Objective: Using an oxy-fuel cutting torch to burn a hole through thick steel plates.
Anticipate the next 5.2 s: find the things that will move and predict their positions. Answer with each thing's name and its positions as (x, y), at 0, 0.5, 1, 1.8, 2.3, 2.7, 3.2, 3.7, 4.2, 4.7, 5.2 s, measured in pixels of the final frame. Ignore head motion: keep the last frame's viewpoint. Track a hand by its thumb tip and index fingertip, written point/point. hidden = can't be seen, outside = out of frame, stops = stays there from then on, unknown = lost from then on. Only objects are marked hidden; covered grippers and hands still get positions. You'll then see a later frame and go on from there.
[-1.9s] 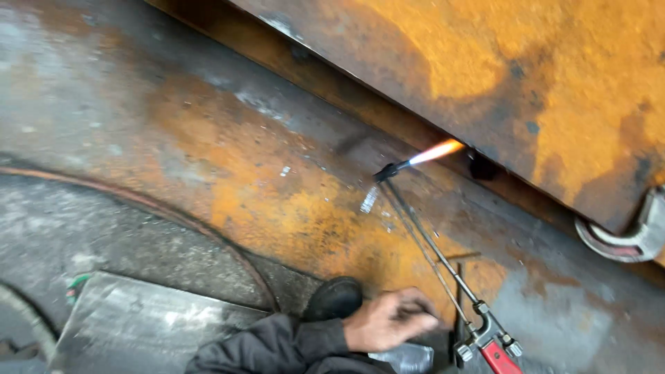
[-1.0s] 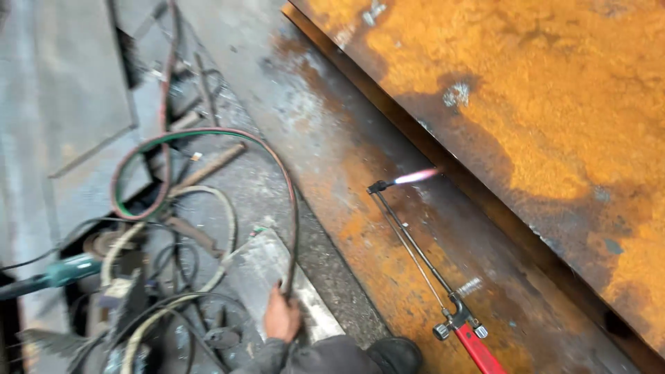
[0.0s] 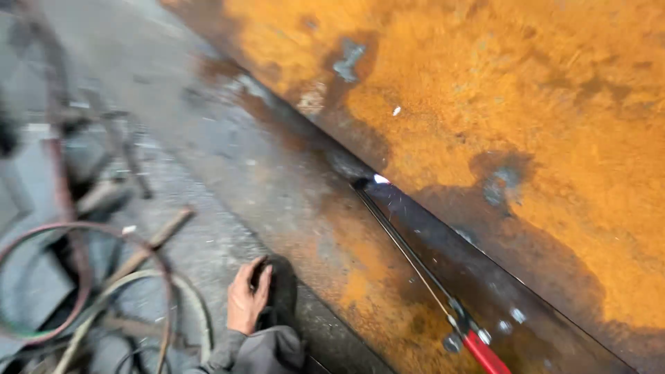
red-handled cutting torch: hidden (482, 258) (469, 279) (372, 240) (371, 251) (374, 253) (366, 244) (323, 234) (307, 229) stops
red and green twin gas hose: (130, 235) (616, 337) outside outside outside (439, 351) stops
metal chipping hammer: (498, 182) (498, 182) (498, 182) (498, 182) hidden hidden hidden (363, 235) (385, 200) (398, 184) (403, 187)
left hand: (261, 269)/(253, 260) (339, 226)/(331, 225) (350, 223)/(347, 223) (383, 208)/(376, 219) (371, 232)/(378, 237) (379, 256)/(382, 258) (374, 260)/(378, 256) (327, 224)/(328, 226) (311, 213)/(313, 218) stops

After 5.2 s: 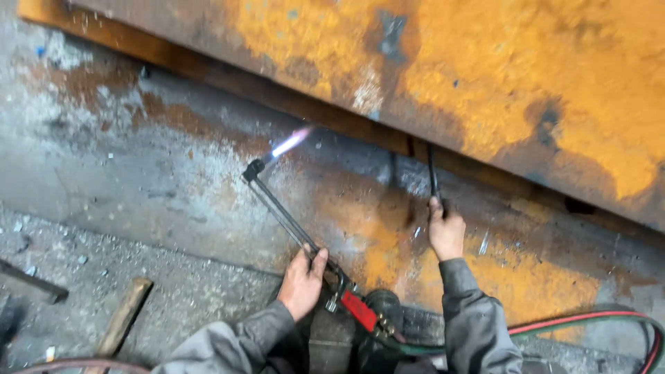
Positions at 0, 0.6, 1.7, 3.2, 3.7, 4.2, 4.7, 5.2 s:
red-handled cutting torch: (328, 270) (323, 273) (325, 268) (413, 201) (412, 192) (412, 189) (408, 188) (406, 184)
red and green twin gas hose: (587, 318) (587, 318) (587, 318) (607, 318) (585, 327) (575, 321) (573, 313) (565, 315)
metal chipping hammer: (432, 179) (429, 198) (427, 188) (448, 235) stops
left hand: (322, 251)/(320, 251) (318, 251)/(316, 248) (320, 250)/(317, 250) (406, 189)/(402, 191) (405, 190)/(403, 181) (405, 186)/(401, 178) (399, 184)/(399, 177) (396, 178)/(400, 170)
right hand: (435, 200)/(436, 202) (435, 218)/(439, 218) (434, 217)/(439, 219) (413, 277)/(419, 264) (409, 285)/(416, 263) (402, 279)/(410, 257) (400, 279)/(407, 262) (395, 277)/(402, 261)

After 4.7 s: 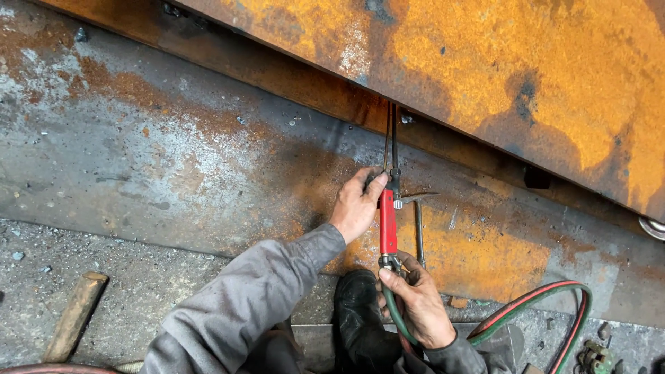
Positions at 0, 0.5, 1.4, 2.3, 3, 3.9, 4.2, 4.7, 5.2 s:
red-handled cutting torch: (390, 182) (389, 178) (386, 171) stops
red and green twin gas hose: (540, 291) (536, 294) (523, 288) (522, 288) (523, 286) (521, 283) stops
left hand: (382, 178)/(378, 171) (381, 172)/(382, 164) (378, 163)/(380, 161) stops
right hand: (386, 272)/(387, 254) (383, 271)/(384, 254) (377, 260)/(378, 242) stops

